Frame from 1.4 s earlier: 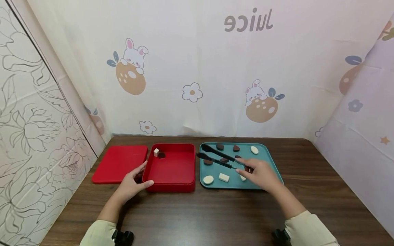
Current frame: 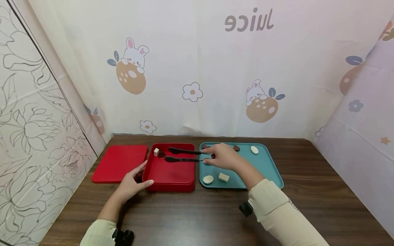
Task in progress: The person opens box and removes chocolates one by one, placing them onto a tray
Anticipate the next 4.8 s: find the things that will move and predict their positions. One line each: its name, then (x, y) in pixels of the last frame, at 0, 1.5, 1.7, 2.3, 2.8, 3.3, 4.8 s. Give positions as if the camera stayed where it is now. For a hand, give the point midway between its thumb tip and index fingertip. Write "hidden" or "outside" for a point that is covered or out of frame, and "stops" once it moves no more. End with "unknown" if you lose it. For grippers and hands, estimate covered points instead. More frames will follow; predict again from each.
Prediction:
black tongs: (191, 156) (179, 150) (179, 151) (180, 151) (181, 151) (185, 152) (192, 155)
dark heart-shaped chocolate: (161, 155) (161, 155) (161, 155) (162, 153) (163, 153) (166, 153) (170, 152)
right hand: (207, 158) (192, 150) (192, 150) (193, 151) (195, 152) (199, 153) (212, 159)

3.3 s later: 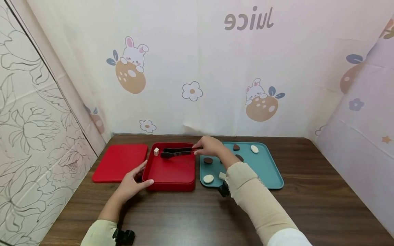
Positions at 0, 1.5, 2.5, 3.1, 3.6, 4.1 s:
black tongs: (185, 152) (192, 155) (216, 161) (234, 162) (246, 162) (262, 162)
dark heart-shaped chocolate: (166, 152) (170, 152) (193, 154) (211, 151) (224, 151) (239, 149)
right hand: (199, 153) (212, 158) (236, 168) (254, 170) (268, 171) (284, 172)

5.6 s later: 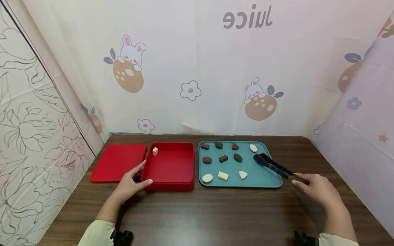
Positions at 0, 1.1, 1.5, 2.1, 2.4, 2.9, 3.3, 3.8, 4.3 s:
black tongs: (279, 169) (271, 162) (258, 157) (241, 156) (231, 157) (220, 158) (210, 155) (196, 152) (187, 151)
right hand: (301, 179) (291, 172) (279, 168) (261, 167) (251, 166) (239, 164) (228, 159) (212, 154) (200, 152)

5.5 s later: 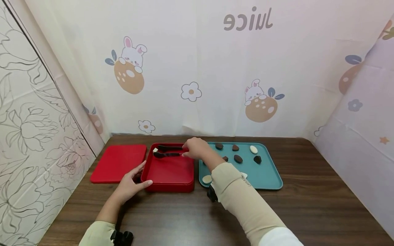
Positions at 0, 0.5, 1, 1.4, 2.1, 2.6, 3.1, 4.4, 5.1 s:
black tongs: (175, 151) (175, 152) (178, 152) (182, 151) (189, 151) (196, 154) (207, 157) (234, 162) (251, 163)
white rectangular chocolate: (155, 150) (155, 150) (158, 150) (160, 149) (165, 147) (171, 148) (181, 149) (208, 151) (225, 150)
right hand: (188, 153) (187, 154) (190, 153) (195, 153) (204, 155) (212, 159) (224, 163) (253, 170) (272, 172)

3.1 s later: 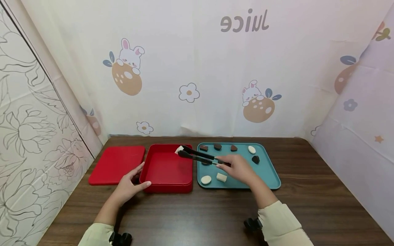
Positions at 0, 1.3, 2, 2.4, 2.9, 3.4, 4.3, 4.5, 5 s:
black tongs: (206, 158) (232, 163) (249, 163) (256, 163) (269, 168) (280, 174) (287, 183) (288, 183) (282, 177)
white rectangular chocolate: (179, 150) (206, 151) (223, 150) (229, 150) (240, 154) (251, 160) (259, 171) stops
right hand: (222, 163) (251, 170) (269, 172) (278, 172) (290, 177) (302, 185) (310, 193) (310, 192) (306, 190)

